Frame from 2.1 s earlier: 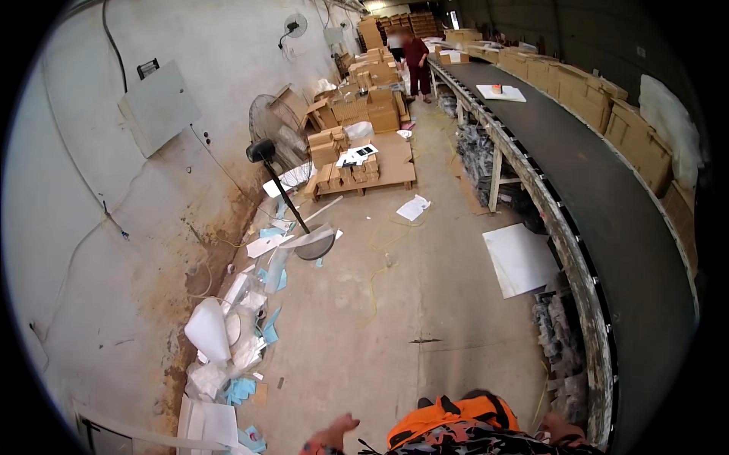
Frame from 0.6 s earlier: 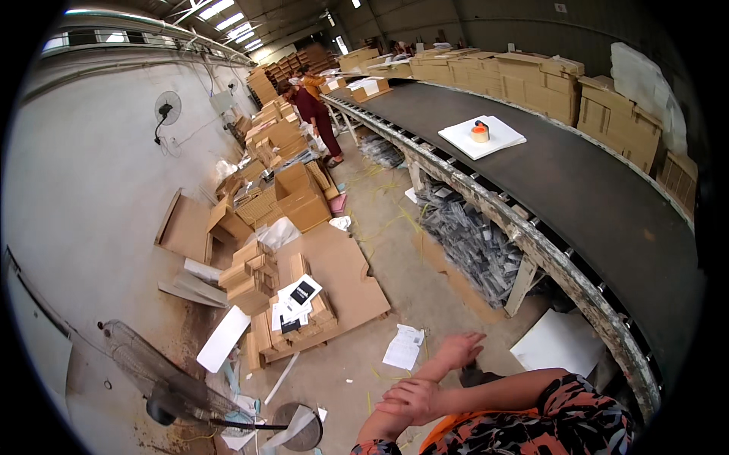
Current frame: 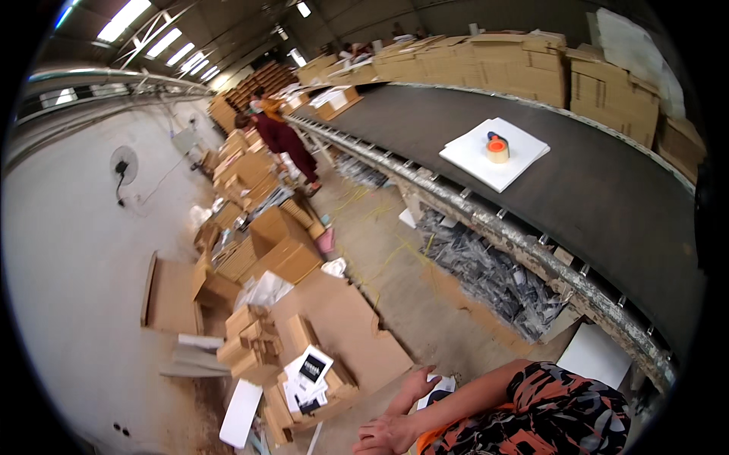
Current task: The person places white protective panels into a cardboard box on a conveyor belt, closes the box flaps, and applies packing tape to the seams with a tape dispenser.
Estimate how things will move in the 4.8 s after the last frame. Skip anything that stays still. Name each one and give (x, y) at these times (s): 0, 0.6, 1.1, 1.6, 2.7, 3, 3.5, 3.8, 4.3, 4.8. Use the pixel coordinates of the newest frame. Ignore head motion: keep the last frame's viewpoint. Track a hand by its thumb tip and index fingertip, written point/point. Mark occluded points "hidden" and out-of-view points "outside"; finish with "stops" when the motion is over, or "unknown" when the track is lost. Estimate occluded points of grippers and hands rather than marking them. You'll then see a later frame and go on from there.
orange and blue tape dispenser: (497, 148) (497, 148) (497, 148) (508, 168) (485, 222) (483, 243) (484, 258) (488, 248) (490, 208) (498, 226)
white foam panel: (494, 154) (494, 154) (494, 154) (494, 154) (508, 152) (505, 142) (503, 141) (504, 142) (476, 184) (486, 191)
left hand: (442, 378)/(435, 367) (429, 304)/(430, 295) (348, 309)/(350, 309) (393, 216)/(391, 209) (470, 163)/(479, 155) (479, 151)/(484, 144) (483, 162)/(490, 158) (485, 166)/(492, 163) (481, 171)/(488, 168) (481, 174)/(487, 172)
right hand: outside/(356, 450) (385, 307)/(377, 283) (511, 166)/(528, 156) (517, 199)/(523, 204) (482, 249)/(487, 259) (479, 266)/(481, 278) (478, 278)/(481, 291) (485, 270)/(487, 282) (505, 231)/(514, 229) (507, 247)/(510, 247)

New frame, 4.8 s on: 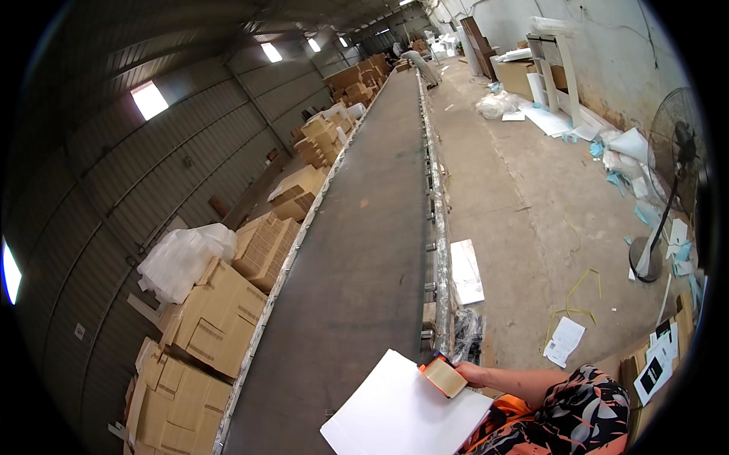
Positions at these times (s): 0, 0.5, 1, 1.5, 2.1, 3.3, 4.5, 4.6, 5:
orange and blue tape dispenser: (443, 375) (446, 377) (442, 379) (435, 386) (428, 381) (409, 391) (405, 394) (407, 388) (405, 387)
white foam panel: (401, 415) (407, 415) (402, 417) (396, 428) outside outside stops
left hand: (365, 440)/(354, 439) (370, 441)/(358, 441) (374, 448)/(363, 449) outside outside outside outside outside outside
right hand: (444, 375)/(438, 376) (450, 376)/(448, 375) (448, 380)/(450, 376) (444, 385)/(442, 377) (435, 371)/(427, 374) (418, 381)/(408, 382) stops

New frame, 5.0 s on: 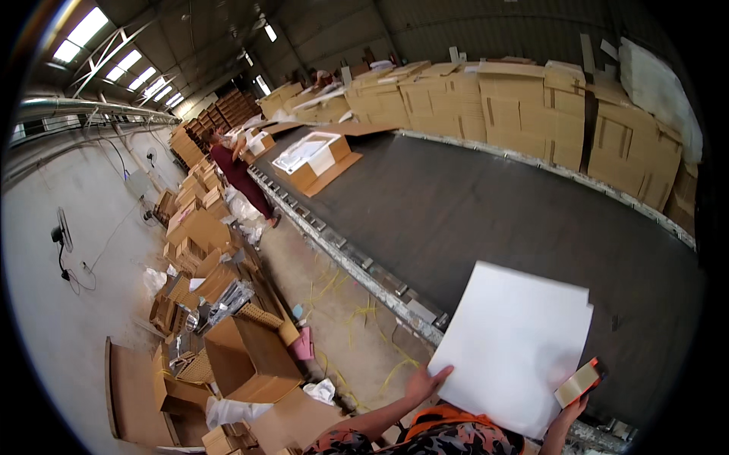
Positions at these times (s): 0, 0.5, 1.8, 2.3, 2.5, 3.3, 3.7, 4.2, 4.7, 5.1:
orange and blue tape dispenser: (581, 382) (586, 377) (504, 348) (469, 309) (449, 293) (457, 291) (476, 281) (454, 263) (425, 250) (485, 254)
white foam panel: (515, 346) (518, 332) (409, 330) (372, 300) (359, 274) (387, 235) (393, 229) (341, 187) (314, 192) (316, 196)
white foam panel: hidden hidden hidden hidden hidden (403, 234) (429, 242) (429, 213) stops
left hand: (454, 365)/(435, 365) (447, 364)/(430, 364) (360, 352)/(351, 359) (330, 331)/(325, 334) (321, 300)/(312, 301) (346, 237)/(347, 234) (354, 238)/(357, 239) (317, 228)/(317, 225) (286, 243)/(286, 239) (287, 246)/(287, 244)
right hand: (580, 392)/(583, 386) (585, 388)/(589, 375) (508, 349)/(515, 342) (473, 313)/(484, 308) (448, 297)/(462, 297) (444, 282)/(453, 282) (466, 281)/(475, 280) (460, 267)/(455, 261) (428, 253)/(422, 249) (489, 255)/(487, 251)

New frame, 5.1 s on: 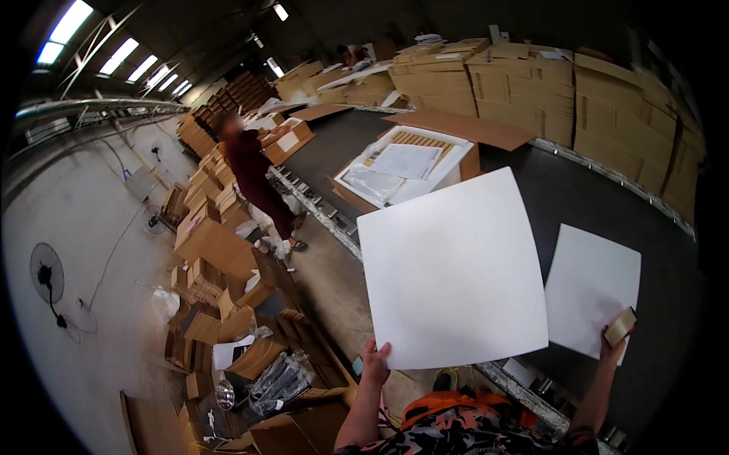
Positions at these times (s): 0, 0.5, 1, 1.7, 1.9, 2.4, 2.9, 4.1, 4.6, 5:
orange and blue tape dispenser: (620, 326) (607, 327) (613, 335) (613, 335) (613, 335) (613, 335) (613, 334) (599, 376) (553, 363) (492, 340)
white foam panel: (453, 273) (474, 277) (511, 313) (460, 185) (407, 148) (401, 166) (423, 177) stops
white foam panel: (592, 290) (592, 290) (592, 290) (592, 290) (592, 290) (592, 290) (592, 290) (609, 279) (406, 161) (351, 141)
left hand: (388, 344)/(384, 337) (392, 345)/(393, 331) (414, 346)/(414, 335) (422, 242)/(416, 230) (380, 185)/(374, 184) (362, 179)/(357, 184) (490, 300)/(481, 276) (569, 350)/(567, 331) (395, 195)/(391, 195) (340, 166)/(341, 166)
right hand: (624, 329)/(621, 321) (609, 334)/(620, 332) (584, 349)/(580, 328) (562, 365)/(573, 333) (546, 384)/(558, 366) (524, 412)/(534, 403) (613, 337)/(627, 334) (601, 364)/(597, 351) (569, 364)/(560, 356) (521, 354)/(515, 348)

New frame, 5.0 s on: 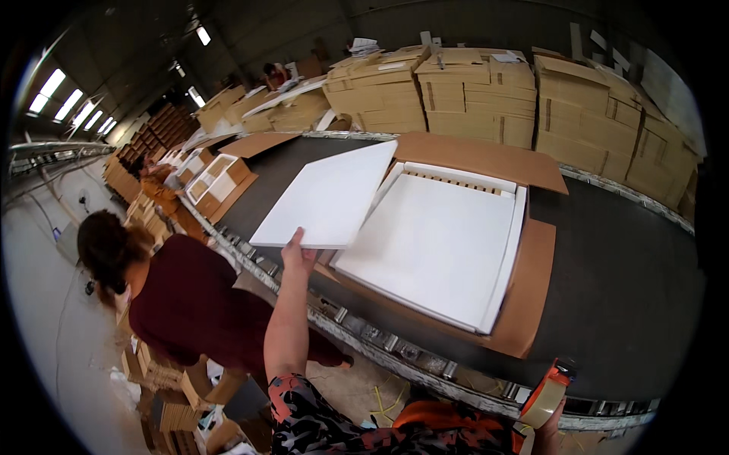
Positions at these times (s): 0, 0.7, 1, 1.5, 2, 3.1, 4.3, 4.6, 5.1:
orange and blue tape dispenser: (548, 395) (554, 378) (596, 357) (623, 366) stops
white foam panel: (431, 245) (431, 245) (431, 245) (431, 245) (431, 245) (520, 310) (561, 300) (535, 316) (522, 305)
white foam panel: (328, 199) (295, 200) stops
sweeek cardboard box: (439, 248) (439, 248) (459, 244) (471, 254) (488, 272) (519, 307) (524, 326) stops
left hand: (301, 227)/(302, 226) (318, 244)/(311, 240) (307, 251)/(324, 251) (328, 278)/(329, 276) (369, 328)/(371, 326) (388, 344)/(379, 330) (506, 360)/(518, 328) (510, 371)/(511, 343) (467, 353)/(462, 328)
right hand: (564, 387)/(557, 384) (552, 396)/(559, 387) (595, 369)/(599, 377) (530, 279)/(526, 278) (544, 303)/(538, 301) (523, 397)/(564, 368) (570, 379)/(589, 363) (557, 395)/(577, 382) (549, 381)/(562, 369)

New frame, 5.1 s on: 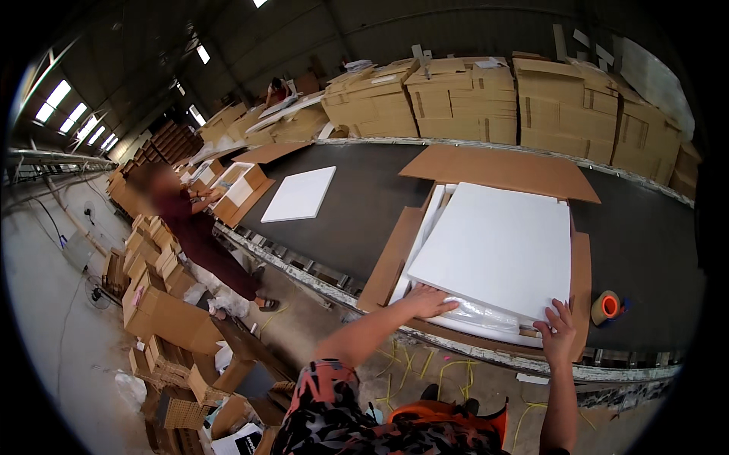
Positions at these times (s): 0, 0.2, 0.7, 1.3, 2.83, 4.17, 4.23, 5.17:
white foam panel: (497, 248) (501, 249) (503, 252) (504, 256) (514, 260) hidden hidden hidden
sweeek cardboard box: (487, 256) (487, 256) (487, 256) (487, 256) (518, 257) (514, 263) (507, 265) (514, 271)
left hand: (458, 304)/(453, 285) (459, 307)/(451, 289) (440, 324)/(439, 284) (437, 342)/(439, 300) (471, 336)/(494, 308) (497, 356)/(504, 327) (500, 352)/(511, 320) (526, 352)/(552, 305)
right hand: (538, 325)/(548, 312) (542, 332)/(545, 317) (544, 333)/(546, 317) (511, 334)/(519, 306) (628, 208)/(629, 213) (563, 368)/(578, 346) (559, 365)/(574, 344) (574, 354)/(584, 336)

